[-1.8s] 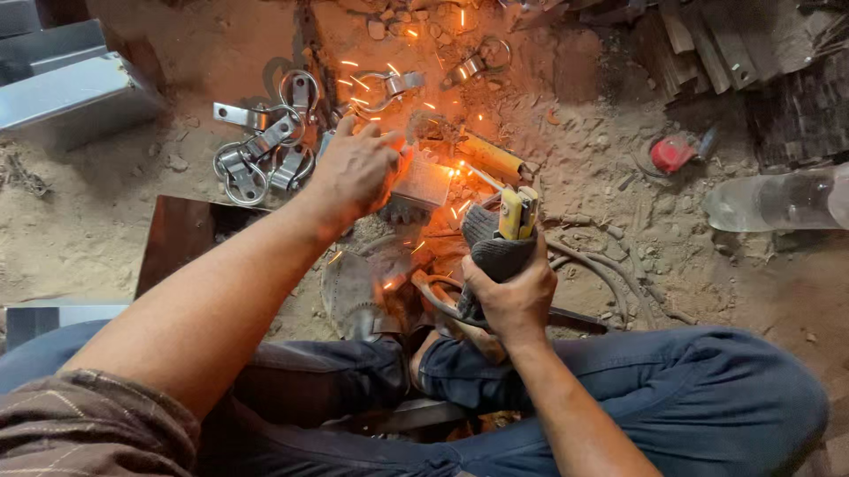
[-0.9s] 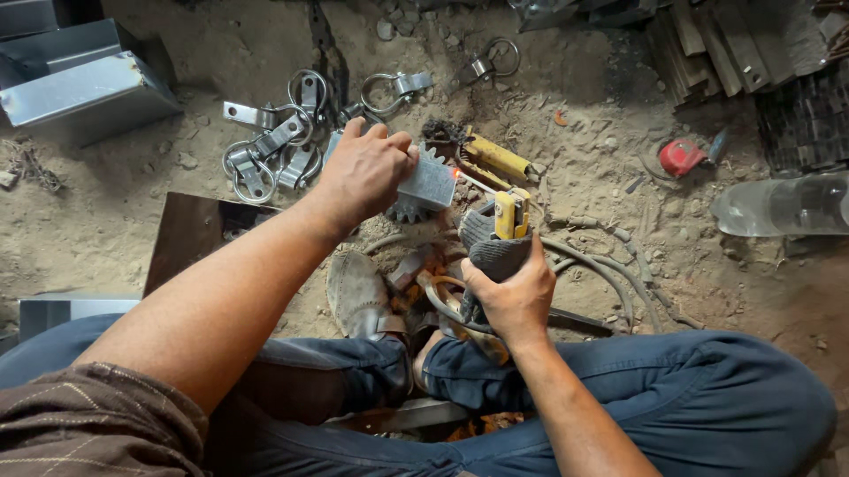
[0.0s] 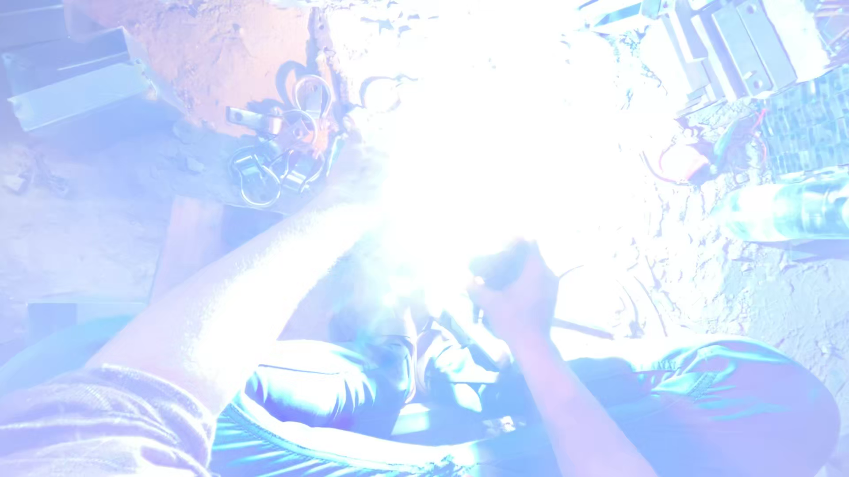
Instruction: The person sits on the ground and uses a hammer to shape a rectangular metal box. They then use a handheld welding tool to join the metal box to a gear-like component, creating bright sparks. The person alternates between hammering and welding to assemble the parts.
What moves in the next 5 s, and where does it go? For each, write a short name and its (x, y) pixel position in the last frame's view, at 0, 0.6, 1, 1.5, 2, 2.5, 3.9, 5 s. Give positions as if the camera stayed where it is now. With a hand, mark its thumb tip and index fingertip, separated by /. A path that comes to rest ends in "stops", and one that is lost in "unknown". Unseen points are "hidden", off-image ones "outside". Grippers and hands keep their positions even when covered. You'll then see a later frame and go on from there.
rectangular metal box: (412, 187) (410, 188) (407, 188) (404, 188) (409, 184) (405, 181) (392, 177) (394, 181)
yellow welding electrode holder: (504, 236) (505, 237) (504, 239) (531, 239) (511, 246) (504, 247) (523, 246) (501, 255)
dark grey cloth pad: (488, 256) (488, 255) (490, 263) (508, 253) (492, 266) (487, 266) (503, 265) (486, 275)
left hand: (389, 181)/(396, 181) (405, 173)/(396, 181) (398, 186)/(400, 166) (382, 190)/(399, 181) (392, 181)/(406, 168) (391, 199)/(404, 156) (374, 140)/(392, 133) (376, 125)/(392, 131)
right hand: (475, 273)/(508, 249) (463, 269)/(497, 243) (465, 276)/(506, 227) (481, 267)/(510, 250) (468, 278)/(505, 253) (464, 280)/(499, 252) (476, 272)/(515, 248) (464, 290)/(496, 262)

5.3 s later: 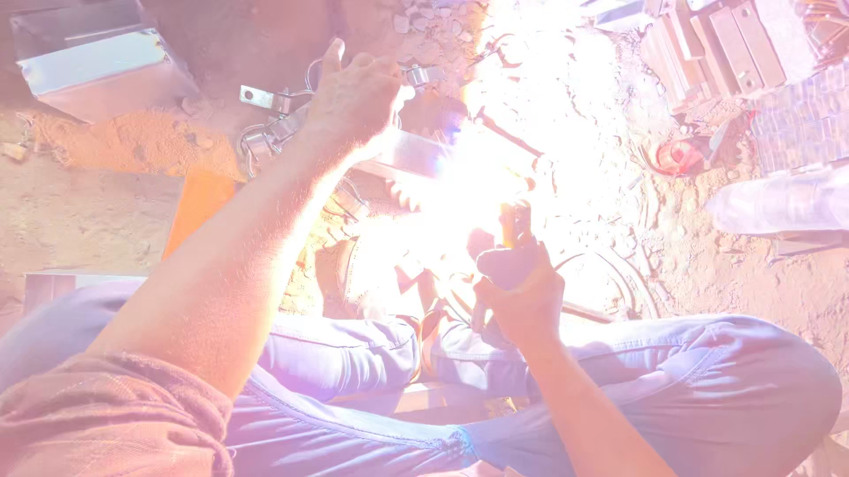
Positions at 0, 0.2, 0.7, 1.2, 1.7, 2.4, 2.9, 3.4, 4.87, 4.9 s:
rectangular metal box: (405, 155) (407, 154) (407, 157) (406, 158) (396, 154) (434, 160) (467, 118) (461, 109) (437, 105) (433, 105)
yellow welding electrode holder: (513, 235) (515, 234) (532, 232) (519, 235) (530, 230) (580, 214) (686, 213) (702, 225) (657, 220) (654, 222)
dark grey cloth pad: (499, 260) (499, 259) (509, 251) (500, 255) (512, 254) (543, 213) (627, 200) (647, 194) (601, 214) (595, 209)
left hand: (391, 106)/(406, 97) (390, 106)/(405, 102) (393, 103)/(409, 103) (389, 100)/(408, 108) (389, 107)/(405, 94) (405, 185)/(421, 142) (455, 157)/(442, 99) (440, 179)/(409, 86) (408, 127)/(411, 91) (412, 121)/(406, 94)
right hand: (479, 275)/(509, 247) (482, 274)/(509, 249) (489, 264)/(521, 245) (478, 270)/(504, 245) (493, 265)/(517, 244) (524, 229)/(553, 210) (601, 209)/(629, 201) (622, 212)/(704, 157) (587, 215)/(612, 215) (586, 216)/(611, 216)

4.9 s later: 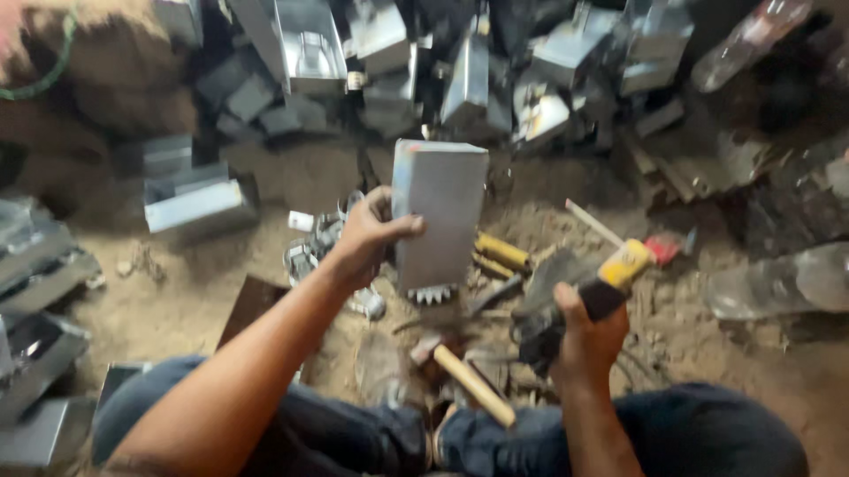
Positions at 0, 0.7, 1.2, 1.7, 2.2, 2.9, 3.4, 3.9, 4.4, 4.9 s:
rectangular metal box: (438, 215) (396, 228) (396, 246) (398, 247) (396, 237) (391, 242) (395, 243) (397, 247) (405, 249) (409, 246)
yellow welding electrode holder: (604, 291) (565, 311) (529, 309) (531, 307) (590, 228) (576, 275) stops
wooden-handled hammer: (463, 378) (463, 378) (463, 378) (463, 378) (463, 378) (463, 378) (451, 363) (393, 363) (418, 352) (433, 318)
dark grey cloth pad: (561, 285) (530, 305) (505, 318) (507, 314) (568, 240) (562, 279) stops
left hand: (423, 227)/(417, 208) (396, 231)/(392, 232) (405, 245)/(397, 249) (401, 244)/(398, 269) (439, 230)/(432, 224) (436, 216)/(425, 221) (437, 218)/(427, 228) (436, 221)/(429, 232) (441, 223)/(433, 232) (446, 217)/(438, 227)
right hand: (565, 295)/(586, 294) (524, 301)/(551, 295) (488, 313)/(515, 295) (493, 309)/(516, 293) (572, 236)/(579, 234) (485, 320)/(497, 310) (452, 380)/(463, 371) (402, 382)/(411, 359) (419, 375)/(430, 361) (434, 349)/(448, 331)

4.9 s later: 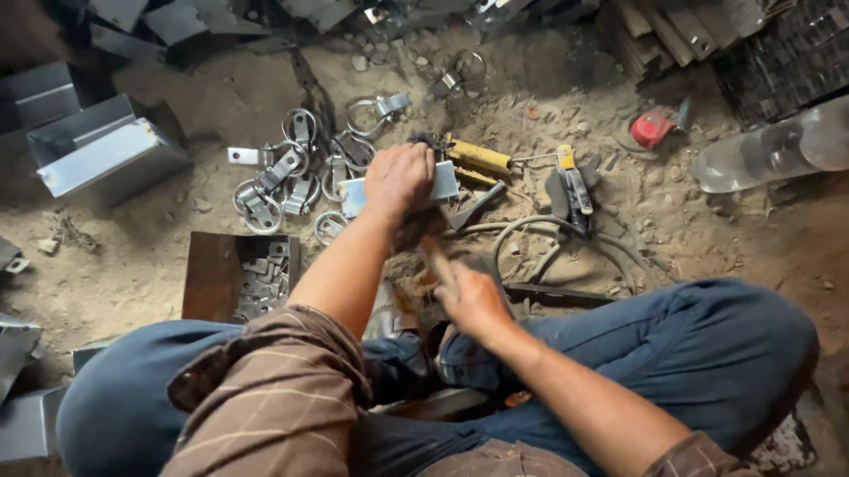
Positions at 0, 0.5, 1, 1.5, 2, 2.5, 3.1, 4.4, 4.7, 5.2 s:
rectangular metal box: (398, 189) (419, 194) (395, 209) (388, 194) (387, 193) (384, 191) (406, 217) (390, 190) stops
wooden-handled hammer: (435, 258) (459, 246) (504, 259) (490, 228) (480, 210) (485, 212) (505, 234) (484, 213) (464, 231) (458, 225)
left hand: (432, 154)/(424, 166) (434, 162)/(431, 171) (425, 188)/(416, 188) (419, 188)/(407, 185) (420, 187)/(409, 181) (419, 185)/(408, 180) (407, 187)/(408, 189) (401, 188)/(402, 165) (403, 186)/(405, 166) (406, 186)/(409, 162)
right hand: (439, 287)/(449, 269) (453, 266)/(463, 255) (498, 242)/(492, 262) (483, 214)/(485, 237) (472, 208)/(481, 228) (477, 203)/(485, 229) (503, 217)/(499, 242) (498, 214)/(485, 223) (463, 218)/(472, 245) (471, 205)/(462, 235)

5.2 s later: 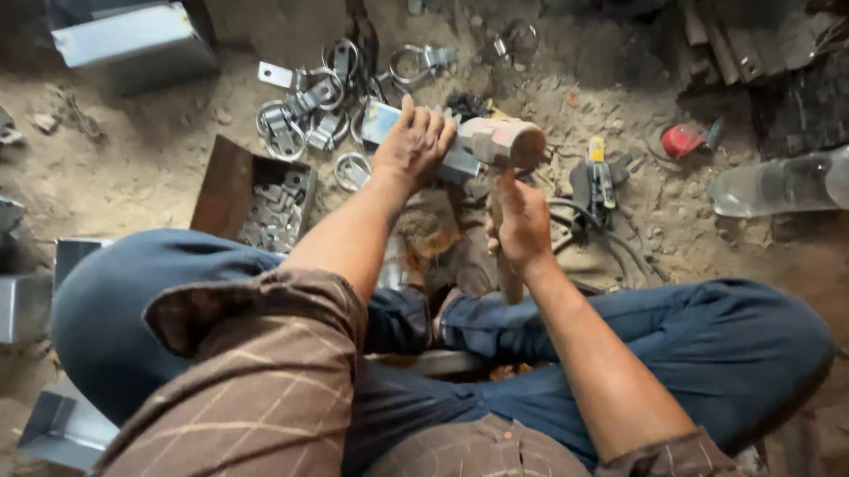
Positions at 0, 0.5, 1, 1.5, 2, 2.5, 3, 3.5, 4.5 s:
wooden-handled hammer: (505, 192) (528, 184) (518, 190) (532, 203) (509, 188) (513, 186) (484, 268) (481, 278) (481, 278)
left hand: (438, 147)/(446, 122) (438, 147)/(450, 123) (438, 148)/(450, 124) (434, 145)/(440, 124) (431, 144)/(436, 121) (428, 141)/(437, 120) (426, 180)/(439, 118) (424, 178)/(431, 134) (420, 177)/(427, 139)
right hand: (510, 178)/(491, 209) (519, 164)/(513, 195) (507, 165)/(505, 202) (523, 182)/(519, 213) (499, 171)/(503, 200) (504, 174)/(515, 200) (474, 248)/(488, 242) (620, 168)/(636, 178) (585, 186)/(581, 196)

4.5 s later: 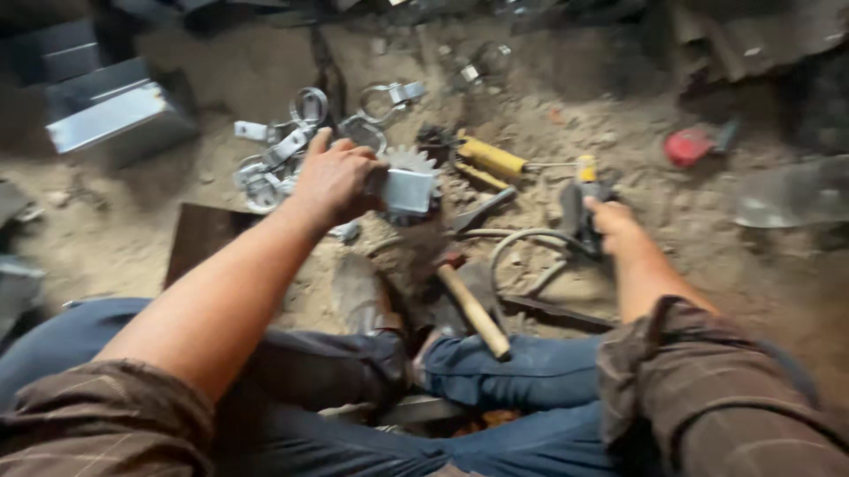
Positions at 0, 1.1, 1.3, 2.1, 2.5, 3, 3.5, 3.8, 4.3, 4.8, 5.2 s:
rectangular metal box: (385, 187) (365, 213) (365, 213) (365, 213) (365, 213) (365, 213) (380, 194) (380, 192) (373, 192) stops
yellow welding electrode holder: (588, 199) (495, 291) (487, 275) (492, 247) (500, 250) (533, 314) (503, 290) (490, 275) (478, 267) (469, 266) (471, 267)
dark grey cloth pad: (576, 203) (546, 280) (538, 289) (488, 290) (492, 288) (522, 318) (489, 315) (473, 311) (465, 301) stops
left hand: (378, 214)/(384, 172) (509, 222)/(507, 220) (493, 213)/(499, 212) (495, 200)/(503, 196) (493, 204)/(503, 199) (508, 277)/(511, 251) (389, 218)/(373, 202) (391, 214)/(373, 201) (389, 215)/(364, 206) stops
right hand: (580, 197)/(579, 207) (534, 241)/(527, 231) (576, 225)/(552, 223) (509, 228)/(533, 196) (504, 223)/(519, 202) (538, 246)/(543, 235) (467, 288)/(493, 263) (450, 298)/(479, 272) (442, 300)/(474, 278) stops

